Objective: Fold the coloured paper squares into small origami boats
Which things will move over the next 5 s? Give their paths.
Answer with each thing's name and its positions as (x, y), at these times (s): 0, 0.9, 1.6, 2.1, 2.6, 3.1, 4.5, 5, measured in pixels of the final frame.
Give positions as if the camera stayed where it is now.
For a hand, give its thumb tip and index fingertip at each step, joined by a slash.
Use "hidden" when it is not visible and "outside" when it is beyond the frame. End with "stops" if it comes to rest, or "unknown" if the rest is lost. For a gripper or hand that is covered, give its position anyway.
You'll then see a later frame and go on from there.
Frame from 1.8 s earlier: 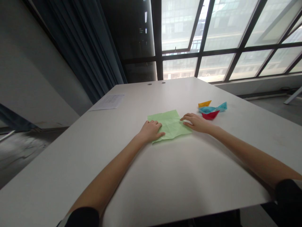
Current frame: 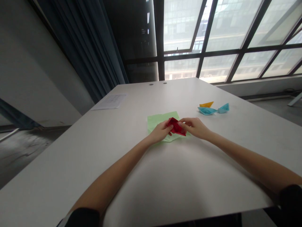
red origami paper: (176, 127) (171, 133) (173, 131) (174, 129) (173, 128) (170, 123) (174, 129) (176, 131)
left hand: (175, 126)/(177, 126) (170, 133)/(173, 124) (172, 122)/(171, 130) (171, 121)/(171, 129) (171, 121)/(171, 128) (161, 117)/(163, 121) (167, 114)/(169, 121) (174, 125)/(172, 119)
right hand: (179, 125)/(178, 127) (187, 115)/(188, 119) (179, 128)/(181, 119) (180, 132)/(178, 128) (180, 131)/(177, 128) (183, 129)/(179, 129) (181, 130)/(176, 126) (180, 128)/(177, 125)

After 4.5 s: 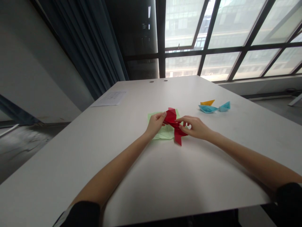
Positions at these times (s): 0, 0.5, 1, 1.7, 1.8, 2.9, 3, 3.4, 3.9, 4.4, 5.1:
red origami paper: (175, 124) (176, 125) (175, 123) (177, 124) (177, 124) (170, 117) (170, 116) (173, 115) (172, 113) (169, 108) (170, 110)
left hand: (167, 111)/(169, 118) (174, 122)/(172, 116) (168, 121)/(169, 118) (171, 123)/(170, 121) (169, 122)/(170, 121) (163, 118)/(161, 116) (162, 118)/(161, 115) (166, 121)/(164, 120) (166, 118)/(165, 115) stops
right hand: (181, 127)/(176, 123) (180, 125)/(177, 122) (183, 124)/(177, 122) (181, 122)/(180, 122) (182, 120)/(181, 121) (184, 118)/(184, 119) (186, 114)/(187, 116) (189, 112)/(192, 113) (181, 122)/(182, 119) (185, 120)/(185, 109) (185, 119)/(184, 113)

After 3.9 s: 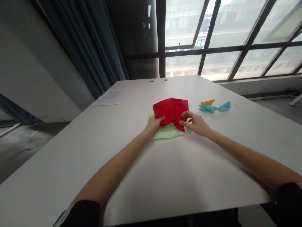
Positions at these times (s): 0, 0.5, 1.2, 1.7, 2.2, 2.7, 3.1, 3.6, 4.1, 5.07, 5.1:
red origami paper: (172, 112) (170, 108) (170, 110) (165, 117) (167, 115) (166, 117) (169, 117) (174, 118) (172, 121) (172, 124) (172, 125)
left hand: (166, 117)/(166, 115) (165, 118)/(166, 114) (166, 118)/(165, 115) (161, 118)/(161, 113) (164, 116)/(165, 111) (160, 114)/(162, 111) (164, 110)/(167, 108) (166, 111)/(171, 110) (160, 115)/(158, 113) (163, 124)/(166, 123) (165, 125)/(168, 123)
right hand: (181, 122)/(182, 118) (185, 119)/(185, 108) (185, 118)/(184, 112) (187, 122)/(185, 123) (184, 121)/(180, 118) (179, 138)/(175, 137) (189, 112)/(187, 104) (182, 121)/(186, 102) (187, 116)/(188, 104) (184, 124)/(179, 122) (185, 124)/(178, 122)

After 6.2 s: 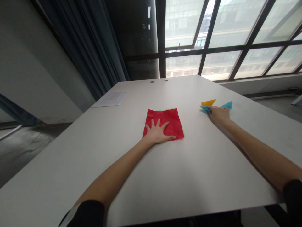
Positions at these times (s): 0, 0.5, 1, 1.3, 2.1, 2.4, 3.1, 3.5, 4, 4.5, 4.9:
light blue origami paper: (206, 110) (187, 114) (176, 121) (171, 118) (170, 113) (175, 117) (177, 114) (176, 115) (177, 117) (177, 119) (179, 124)
left hand: (174, 138)/(167, 122) (173, 123)/(169, 116) (172, 122)/(171, 119) (166, 118)/(166, 116) (160, 111)/(158, 110) (167, 113)/(165, 112) (176, 116)/(164, 111) (177, 120)/(166, 111) (170, 120)/(168, 111) (165, 114)/(164, 113) (175, 121)/(168, 113)
right hand: (210, 112)/(209, 110) (191, 115)/(187, 113) (183, 121)/(179, 121) (182, 125)/(175, 125) (182, 124)/(180, 123) (186, 117)/(184, 118) (182, 121)/(179, 109) (182, 125)/(177, 110) (184, 117)/(181, 110) (189, 118)/(182, 109) (182, 118)/(182, 117)

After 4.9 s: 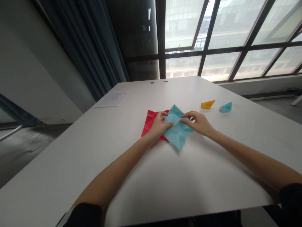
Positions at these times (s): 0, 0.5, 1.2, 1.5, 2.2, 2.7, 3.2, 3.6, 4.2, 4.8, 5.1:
light blue origami paper: (177, 127) (174, 124) (173, 126) (173, 125) (173, 123) (171, 122) (170, 123) (168, 120) (169, 121) (171, 117) (163, 113)
left hand: (174, 124)/(167, 115) (168, 122)/(165, 115) (168, 121)/(167, 115) (166, 117)/(161, 112) (169, 115)/(168, 115) (165, 113)/(165, 115) (164, 115)/(164, 116) (159, 112)/(159, 114) (161, 111)/(160, 116) (162, 109)/(161, 114) (146, 102)/(146, 106)
right hand: (181, 120)/(181, 119) (184, 117)/(183, 119) (182, 123)/(178, 120) (185, 121)/(180, 118) (182, 118)/(183, 123) (182, 120)/(181, 124) (182, 121)/(183, 124) (192, 108)/(192, 112) (196, 106)/(195, 104) (185, 118)/(185, 119) (187, 119)/(187, 121)

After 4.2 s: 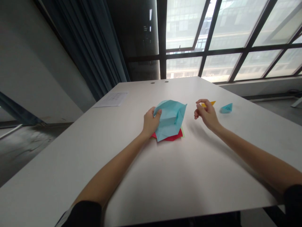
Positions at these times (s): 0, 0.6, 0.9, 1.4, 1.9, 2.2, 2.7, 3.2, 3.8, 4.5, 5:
light blue origami paper: (169, 119) (172, 115) (164, 112) (165, 123) (165, 125) (167, 124) (162, 124) (158, 124) stops
light blue origami paper: (226, 109) (226, 109) (226, 109) (226, 109) (226, 109) (226, 109) (226, 109) (220, 105) (208, 103) (176, 119) (179, 122)
left hand: (161, 110)/(160, 115) (162, 108)/(162, 113) (146, 101)/(146, 105) (153, 115)/(152, 115) (150, 118)/(150, 113) (157, 118)/(158, 118) (169, 133)/(164, 120) (164, 133)/(160, 120) (163, 125)/(159, 122) (178, 124)/(176, 122) (175, 127)/(175, 123)
right hand: (197, 105)/(196, 104) (186, 117)/(186, 119) (188, 119)/(188, 121) (184, 120)/(188, 120) (182, 127)/(178, 126) (182, 131)/(178, 130) (186, 122)/(185, 121) (213, 112)/(216, 107) (208, 107)/(209, 103) (182, 123)/(182, 120) (183, 119)/(184, 118)

